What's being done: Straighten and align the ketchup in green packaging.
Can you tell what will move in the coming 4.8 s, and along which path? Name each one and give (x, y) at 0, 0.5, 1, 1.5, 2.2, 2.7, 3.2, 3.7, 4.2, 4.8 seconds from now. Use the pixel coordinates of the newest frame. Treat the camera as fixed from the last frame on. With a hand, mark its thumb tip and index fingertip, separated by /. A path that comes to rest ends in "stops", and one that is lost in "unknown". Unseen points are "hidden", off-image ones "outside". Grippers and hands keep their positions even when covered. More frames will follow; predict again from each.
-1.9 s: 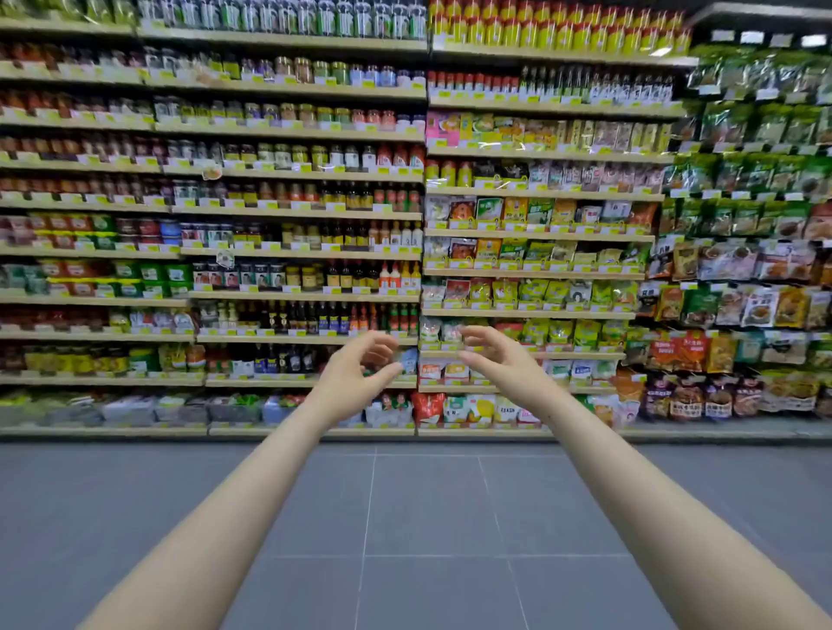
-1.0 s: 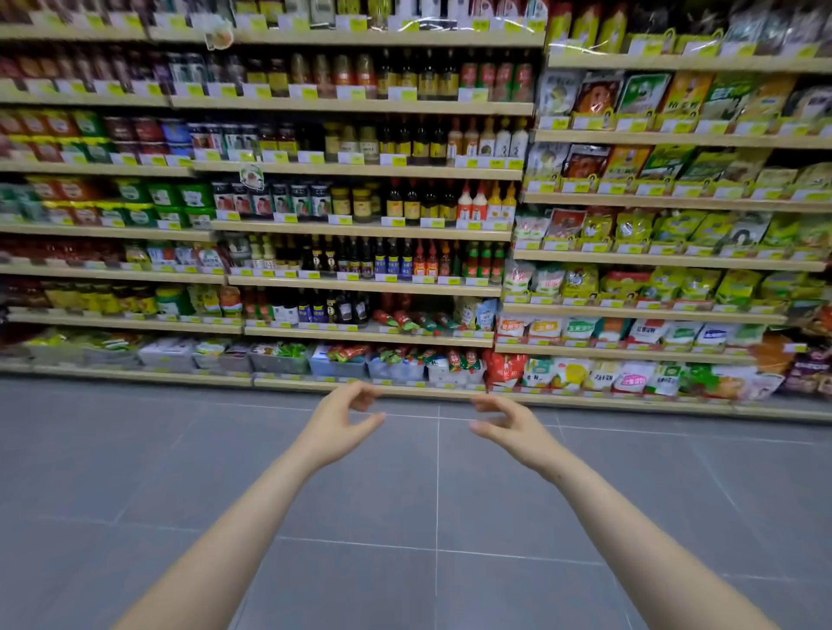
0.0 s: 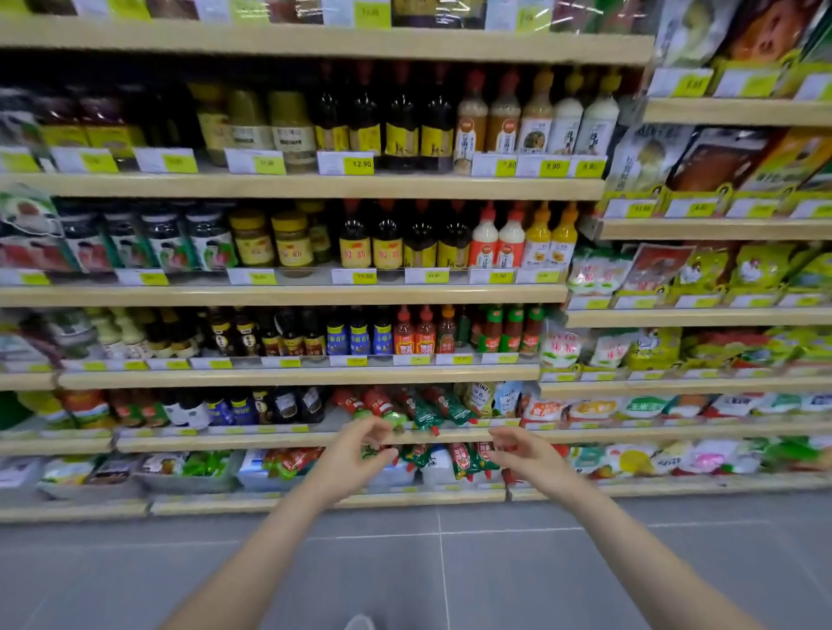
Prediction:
green ketchup pouch: (450, 405) (450, 405) (450, 405) (445, 409) (442, 411) (438, 396) (433, 380) (432, 372) (422, 387) (422, 387)
left hand: (395, 451)/(395, 432) (406, 403)/(408, 393) (439, 424)/(441, 414) (431, 426)/(432, 419) (442, 405)/(445, 401) (424, 410)/(424, 399) (404, 421)/(408, 402) (404, 420)/(408, 402) (402, 426)/(406, 404) (409, 418)/(414, 406)
right hand: (483, 452)/(484, 429) (461, 402)/(466, 390) (465, 424)/(467, 412) (462, 424)/(461, 418) (444, 401)/(450, 392) (431, 409)/(450, 394) (423, 392)/(443, 380) (423, 385)/(445, 374) (420, 433)/(416, 413) (416, 415)/(413, 406)

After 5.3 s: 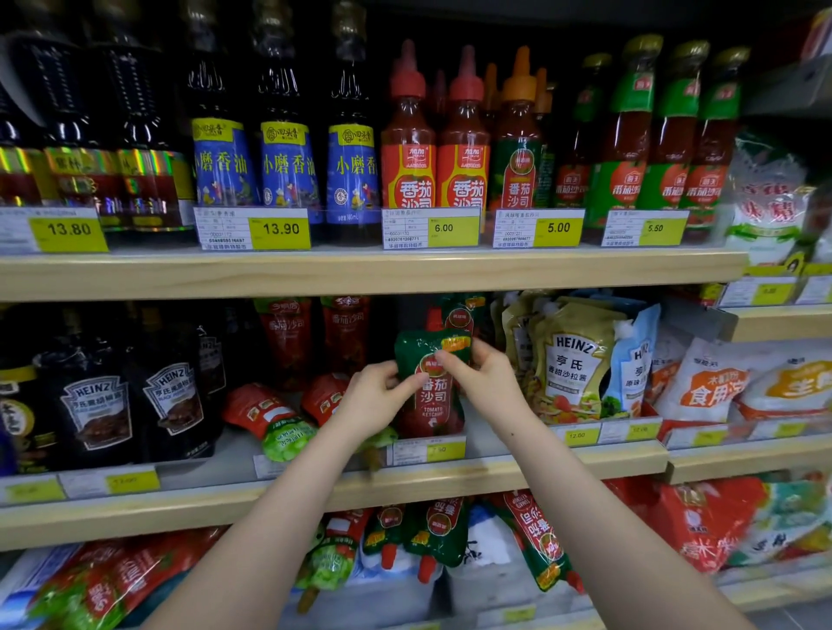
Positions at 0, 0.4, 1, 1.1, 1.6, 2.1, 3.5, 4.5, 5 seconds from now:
green ketchup pouch: (430, 381) (432, 372) (402, 351) (402, 351) (411, 346) stops
red ketchup pouch with green top: (330, 399) (330, 399) (330, 399) (330, 399) (330, 399) (330, 399) (328, 399) (332, 380) (341, 361)
left hand: (428, 374)/(430, 369) (362, 427)/(360, 402) (357, 429)/(362, 397) (357, 429)/(362, 397) (357, 429)/(362, 397) (357, 430)/(361, 398) (332, 372)/(331, 384) (284, 434)/(289, 406) (280, 437)/(288, 407)
right hand: (436, 351)/(435, 343) (424, 396)/(446, 379) (393, 379)/(415, 359) (393, 376)/(416, 358) (402, 372)/(422, 353) (411, 368)/(432, 354) (346, 362)/(338, 364) (337, 388)/(365, 374) (336, 393)/(360, 370)

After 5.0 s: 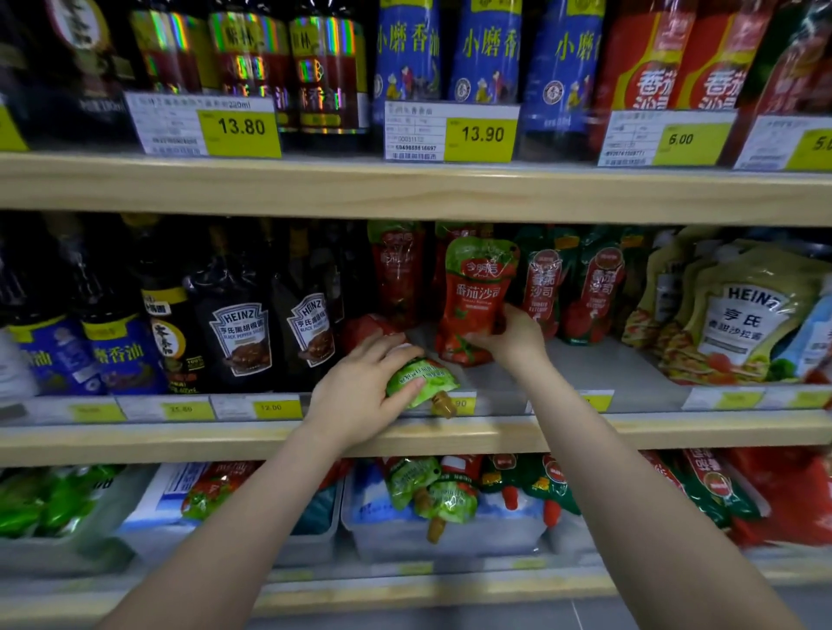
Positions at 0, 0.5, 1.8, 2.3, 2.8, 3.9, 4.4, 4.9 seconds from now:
red ketchup pouch with green top: (474, 300) (471, 294) (479, 275) (479, 275) (474, 291) (467, 290) stops
red ketchup pouch with green top: (406, 368) (406, 368) (429, 328) (421, 325) (407, 304) (402, 289) stops
left hand: (420, 376)/(420, 345) (421, 377)/(420, 344) (440, 349)/(429, 323) (425, 346)/(409, 329) (414, 337)/(382, 312) (425, 348)/(415, 313) (429, 358)/(421, 322) (484, 359)/(471, 327)
right hand: (462, 334)/(482, 311) (461, 327)/(488, 305) (475, 337)/(484, 318) (434, 280)/(431, 292) (469, 345)/(463, 327) (473, 336)/(468, 320) (482, 349)/(478, 328) (514, 347)/(512, 329)

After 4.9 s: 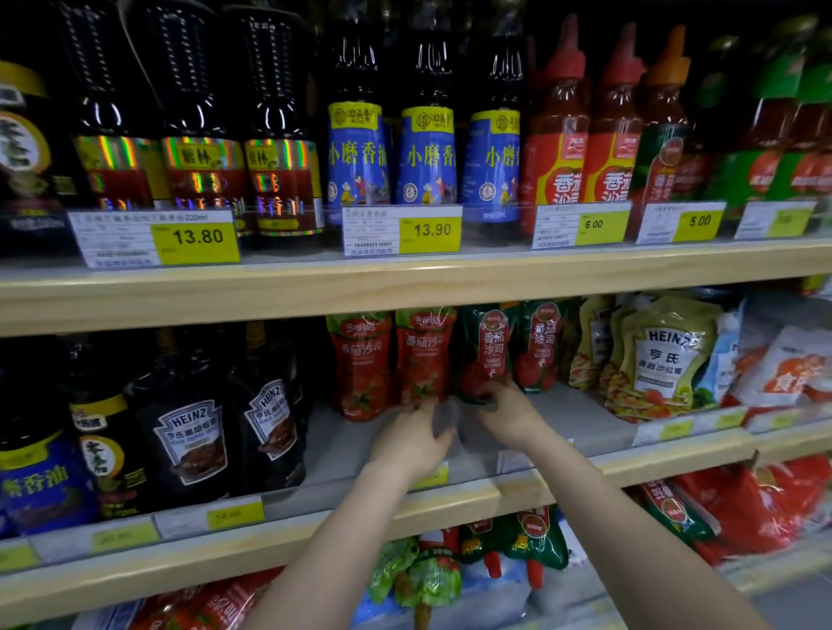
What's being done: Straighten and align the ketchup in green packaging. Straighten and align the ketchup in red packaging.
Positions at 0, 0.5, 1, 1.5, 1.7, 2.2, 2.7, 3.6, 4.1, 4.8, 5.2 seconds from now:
green ketchup pouch: (676, 509) (676, 509) (676, 509) (676, 509) (676, 509) (727, 517) outside outside (758, 446) (581, 365) (574, 360)
left hand: (450, 422)/(433, 390) (520, 444)/(518, 421) (707, 520)/(697, 496) (691, 563)/(675, 519) (675, 573)/(660, 534) (691, 562)/(676, 516) outside/(793, 511) outside/(821, 548) (675, 500)/(647, 455) (540, 444)/(512, 460) (542, 443)/(513, 456)
right hand: (476, 406)/(472, 386) (556, 424)/(541, 402) (770, 524)/(744, 502) (733, 559)/(723, 546) (695, 546)/(692, 558) (774, 566)/(766, 577) outside (830, 520)/(821, 496) (728, 474)/(738, 440) (566, 387)/(592, 366) (563, 400)/(589, 374)

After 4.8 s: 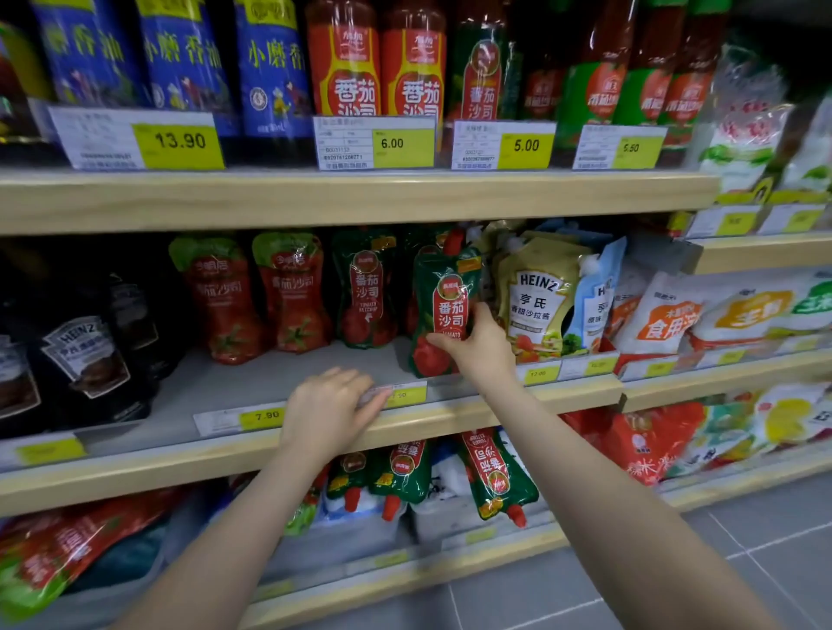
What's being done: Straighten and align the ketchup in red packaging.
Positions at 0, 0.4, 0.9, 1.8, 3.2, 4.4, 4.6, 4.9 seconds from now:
green ketchup pouch: (493, 469) (493, 469) (493, 469) (487, 468) (526, 463) (510, 389) (501, 381) (500, 378)
left hand: (386, 387)/(362, 402) (388, 385)/(364, 398) (385, 389)/(363, 399) (470, 525)/(477, 488) (531, 521)/(511, 469) (515, 379)/(515, 374) (556, 401)/(498, 378) (553, 402)/(501, 381)
right hand: (425, 331)/(462, 311) (430, 344)/(463, 319) (431, 335)/(463, 310) (506, 497)/(523, 500) (549, 393)/(543, 412) (564, 426)/(573, 464) (555, 421)/(539, 442) (552, 417)/(540, 431)

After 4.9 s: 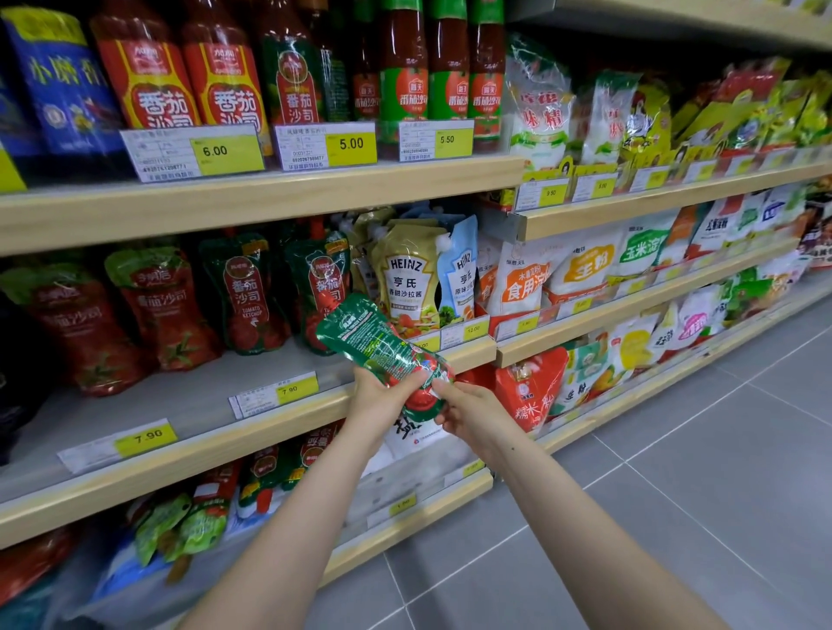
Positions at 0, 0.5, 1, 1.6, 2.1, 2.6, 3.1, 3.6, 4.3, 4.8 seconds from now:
green ketchup pouch: (383, 356) (382, 357) (385, 356) (390, 356) (389, 364) (409, 369) (446, 362) (438, 352) (364, 292) (268, 321)
left hand: (428, 368)/(388, 359) (433, 373)/(390, 366) (428, 377)/(385, 362) (432, 377)/(392, 363) (431, 386)/(385, 361) (441, 409)/(399, 354) (464, 430)/(460, 378) (447, 406)/(414, 361) (303, 356)/(294, 340) (221, 386)/(211, 409)
right hand: (429, 381)/(423, 396) (429, 384)/(435, 392) (424, 388)/(442, 405) (437, 381)/(446, 400) (449, 376)/(445, 389) (437, 363)/(446, 368) (436, 336)/(431, 313) (433, 342)/(436, 320) (356, 308)/(364, 282) (262, 335)/(272, 309)

